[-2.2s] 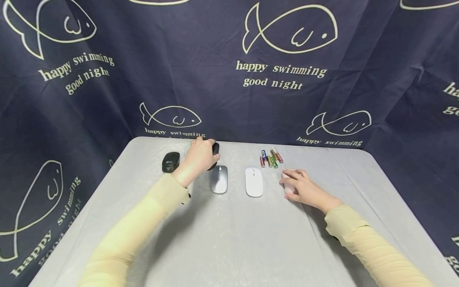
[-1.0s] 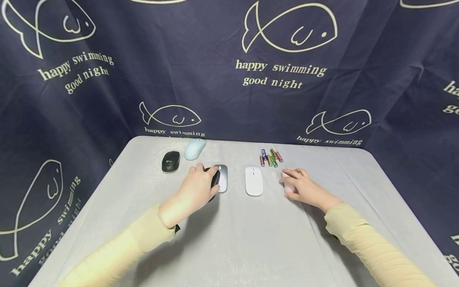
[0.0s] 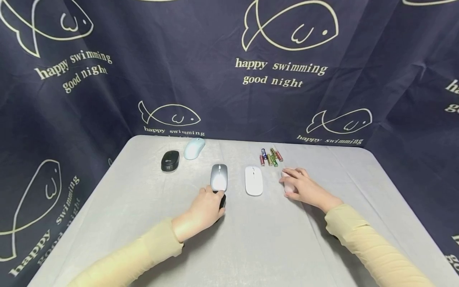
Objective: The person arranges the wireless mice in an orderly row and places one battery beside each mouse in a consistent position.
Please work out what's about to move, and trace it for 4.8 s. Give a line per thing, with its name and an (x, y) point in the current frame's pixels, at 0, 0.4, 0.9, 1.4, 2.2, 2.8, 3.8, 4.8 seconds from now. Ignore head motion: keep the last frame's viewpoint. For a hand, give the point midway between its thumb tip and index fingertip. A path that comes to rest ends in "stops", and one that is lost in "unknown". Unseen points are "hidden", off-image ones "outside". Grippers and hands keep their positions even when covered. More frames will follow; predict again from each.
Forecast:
black wireless mouse: (219, 203) (220, 205) (219, 204) (216, 209) (215, 212) (215, 212) (220, 213) (221, 214)
left hand: (226, 204) (227, 206) (226, 205) (227, 204) (223, 219) (222, 216) (228, 217) (230, 219)

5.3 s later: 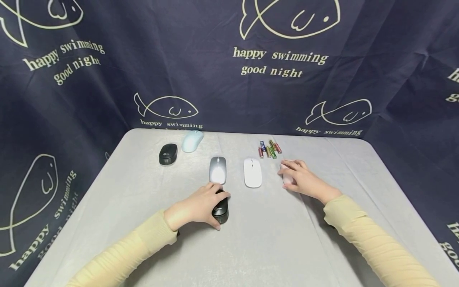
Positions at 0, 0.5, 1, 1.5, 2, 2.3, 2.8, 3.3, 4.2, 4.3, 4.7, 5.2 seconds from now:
left hand: (229, 213) (227, 207) (217, 183) (203, 164) (190, 156) (186, 152) (183, 151) (182, 155) (181, 158) stops

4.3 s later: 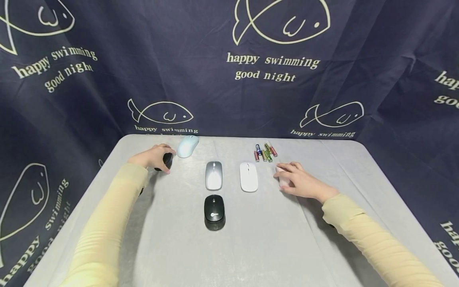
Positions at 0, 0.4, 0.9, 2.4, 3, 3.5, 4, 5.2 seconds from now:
black wireless mouse: (165, 161) (166, 160) (165, 161) (165, 160) (173, 160) (183, 161) (195, 164) (235, 190)
left hand: (176, 163) (176, 163) (176, 164) (175, 160) (185, 160) (195, 160) (207, 163) (247, 189)

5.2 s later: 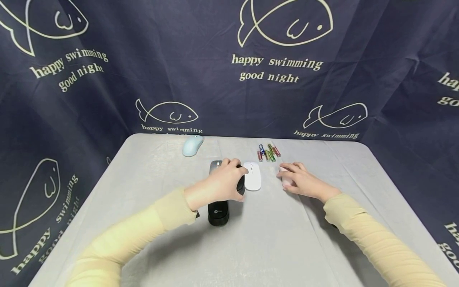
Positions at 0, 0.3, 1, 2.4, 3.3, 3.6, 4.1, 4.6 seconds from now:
black wireless mouse: (239, 183) (245, 190) (254, 202) (261, 210) (260, 210) (260, 211) (255, 208) (255, 208)
left hand: (251, 187) (255, 194) (264, 204) (271, 216) (271, 216) (271, 215) (256, 201) (236, 199)

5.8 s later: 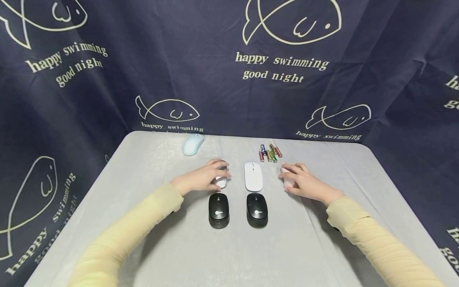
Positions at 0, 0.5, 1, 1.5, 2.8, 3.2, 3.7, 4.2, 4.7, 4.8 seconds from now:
light blue wireless mouse: (192, 144) (192, 144) (192, 144) (192, 144) (192, 144) (190, 146) (191, 146) (196, 147) (205, 145) (207, 145)
right hand: (287, 184) (287, 184) (286, 174) (260, 151) (203, 144) (197, 147) (195, 147) (200, 149) (210, 147) (212, 147)

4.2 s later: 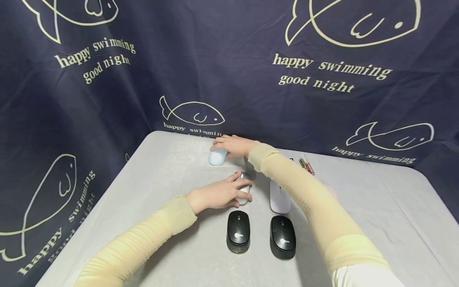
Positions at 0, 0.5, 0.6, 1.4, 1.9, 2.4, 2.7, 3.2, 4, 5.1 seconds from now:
light blue wireless mouse: (219, 154) (229, 153) (232, 153) (260, 156) (282, 163) (303, 177) (316, 191) (335, 218) (349, 252) (348, 260)
right hand: (223, 157) (234, 156) (237, 156) (266, 158) (288, 165) (311, 178) (325, 191) (341, 217) (351, 245) (348, 259)

